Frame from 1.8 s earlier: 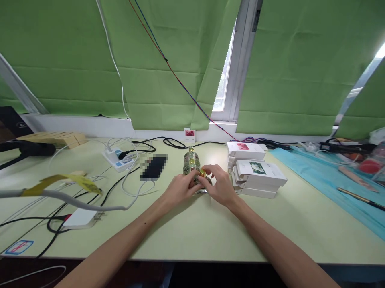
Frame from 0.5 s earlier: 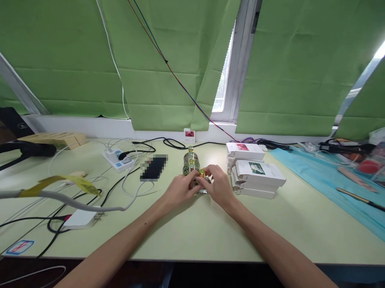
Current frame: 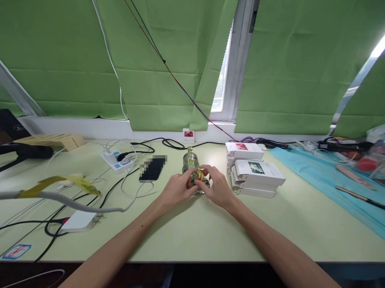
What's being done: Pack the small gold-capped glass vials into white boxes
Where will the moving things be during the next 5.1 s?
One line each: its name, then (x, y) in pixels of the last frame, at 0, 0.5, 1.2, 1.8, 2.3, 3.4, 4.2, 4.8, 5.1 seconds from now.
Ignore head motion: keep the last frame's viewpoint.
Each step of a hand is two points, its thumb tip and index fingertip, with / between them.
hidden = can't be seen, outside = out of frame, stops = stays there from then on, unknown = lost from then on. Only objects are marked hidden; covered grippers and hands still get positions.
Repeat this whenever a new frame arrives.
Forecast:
row of small glass vials: (190, 162) (190, 162) (191, 168) (191, 169) (191, 171) (194, 168) (194, 163) stops
gold-capped glass vial: (199, 180) (194, 181) (193, 182) (191, 184) (192, 185) (205, 175) (212, 162) stops
left hand: (197, 185)/(199, 176) (197, 182)/(196, 173) (193, 188)/(185, 159) (183, 163)/(177, 155) (183, 153)/(182, 155) (178, 152)/(183, 158) (188, 173)/(175, 162) stops
right hand: (199, 180)/(198, 170) (197, 181)/(196, 173) (197, 192)/(197, 167) (198, 182)/(205, 178) (181, 206)/(192, 205) (193, 184)/(206, 197) (203, 172)/(212, 170) (208, 171)/(213, 169) (208, 171)/(213, 168)

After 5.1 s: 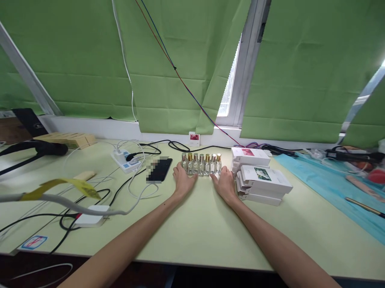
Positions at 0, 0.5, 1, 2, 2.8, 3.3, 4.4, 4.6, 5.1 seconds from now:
white box with green picture: (265, 178) (265, 178) (265, 178) (260, 175) (259, 175) (207, 175) (208, 180) stops
left hand: (196, 174)/(183, 163) (195, 174)/(181, 161) (202, 181)/(200, 186) (204, 190)/(205, 194) (204, 191)/(205, 195) (205, 191)/(209, 185) (195, 165)/(199, 165) (201, 171)/(201, 165) (199, 169)/(202, 160)
right hand: (214, 174)/(218, 172) (214, 177)/(218, 173) (210, 178)/(207, 166) (251, 184)/(246, 169) (251, 184)/(249, 165) (203, 189)/(200, 158) (201, 178)/(212, 163) (203, 177)/(212, 163) (209, 171)/(214, 160)

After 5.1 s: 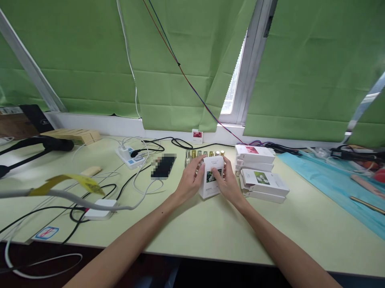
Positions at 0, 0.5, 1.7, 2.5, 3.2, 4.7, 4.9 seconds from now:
white box with green picture: (212, 177) (212, 177) (210, 184) (206, 195) (203, 192) (194, 187) (194, 187)
left hand: (204, 165)/(207, 157) (204, 166)/(207, 159) (205, 169)/(207, 167) (212, 183)/(208, 171) (208, 196)/(217, 171) (214, 190)/(202, 181) (214, 192)/(202, 182)
right hand: (213, 167)/(219, 157) (218, 165)/(218, 158) (217, 169)/(219, 169) (214, 179)/(215, 178) (211, 179)/(211, 179) (211, 168)/(205, 151) (212, 167)/(205, 153)

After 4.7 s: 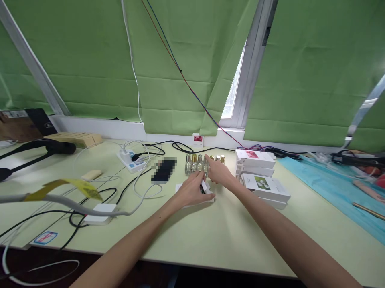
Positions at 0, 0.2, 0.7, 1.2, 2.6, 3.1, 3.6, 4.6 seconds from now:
white box with green picture: (194, 191) (194, 192) (192, 198) (185, 201) stops
silver-capped glass vial: (205, 166) (206, 166) (207, 172) (205, 175) (205, 176) (205, 168) stops
gold-capped glass vial: (212, 163) (212, 163) (212, 163) (212, 163) (212, 163) (212, 163) (210, 172) (214, 177)
left hand: (215, 195)/(203, 186) (215, 197)/(202, 187) (210, 201)/(202, 188) (203, 205)/(197, 190) (201, 206)/(195, 190) stops
right hand: (212, 173)/(206, 155) (212, 171)/(206, 157) (210, 166)/(206, 163) (204, 169)/(206, 168) (204, 170)/(205, 169) (205, 163)/(203, 157) (206, 161)/(205, 152) (216, 168)/(209, 160)

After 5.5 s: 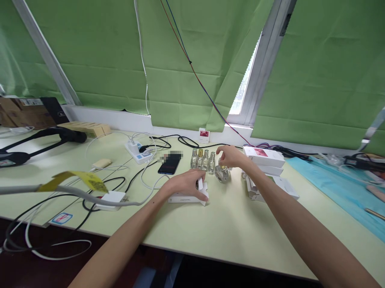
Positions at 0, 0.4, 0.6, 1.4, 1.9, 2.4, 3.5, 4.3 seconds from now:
left hand: (208, 202)/(201, 185) (208, 201)/(202, 185) (207, 201)/(201, 185) (208, 201)/(201, 185) (206, 203)/(200, 185) (198, 207)/(196, 187) (197, 208)/(195, 187) (196, 211)/(195, 189)
right hand: (222, 165)/(217, 156) (223, 166)/(217, 156) (224, 165)/(216, 156) (213, 152)/(207, 146) (207, 159)/(203, 158) (204, 161)/(204, 163) (208, 158)/(205, 155) (193, 156)/(191, 158)

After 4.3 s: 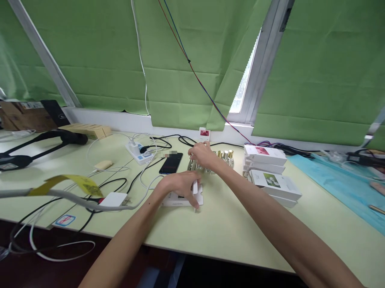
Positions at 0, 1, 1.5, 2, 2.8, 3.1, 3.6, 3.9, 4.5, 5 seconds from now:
white box with green picture: (183, 198) (180, 200) (180, 200) (185, 195) (189, 192) (190, 191) (194, 193) (196, 194) (198, 194) (200, 194)
silver-capped glass vial with green label: (192, 163) (191, 168) (210, 179) (217, 180) (220, 181) (220, 180) (223, 180) (220, 181) stops
left hand: (198, 210)/(196, 189) (193, 215)/(193, 192) (193, 212)/(193, 190) (205, 197)/(202, 181) (213, 188)/(207, 177) (214, 187)/(206, 177) (216, 192)/(208, 179) (222, 195)/(210, 179) (224, 189)/(210, 175) (224, 187)/(210, 174)
right hand: (193, 156)/(191, 158) (188, 159)/(192, 159) (209, 166)/(211, 171) (215, 176)/(218, 168) (219, 181)/(217, 165) (221, 179)/(221, 165) (225, 175)/(230, 164) (222, 176)/(228, 171) stops

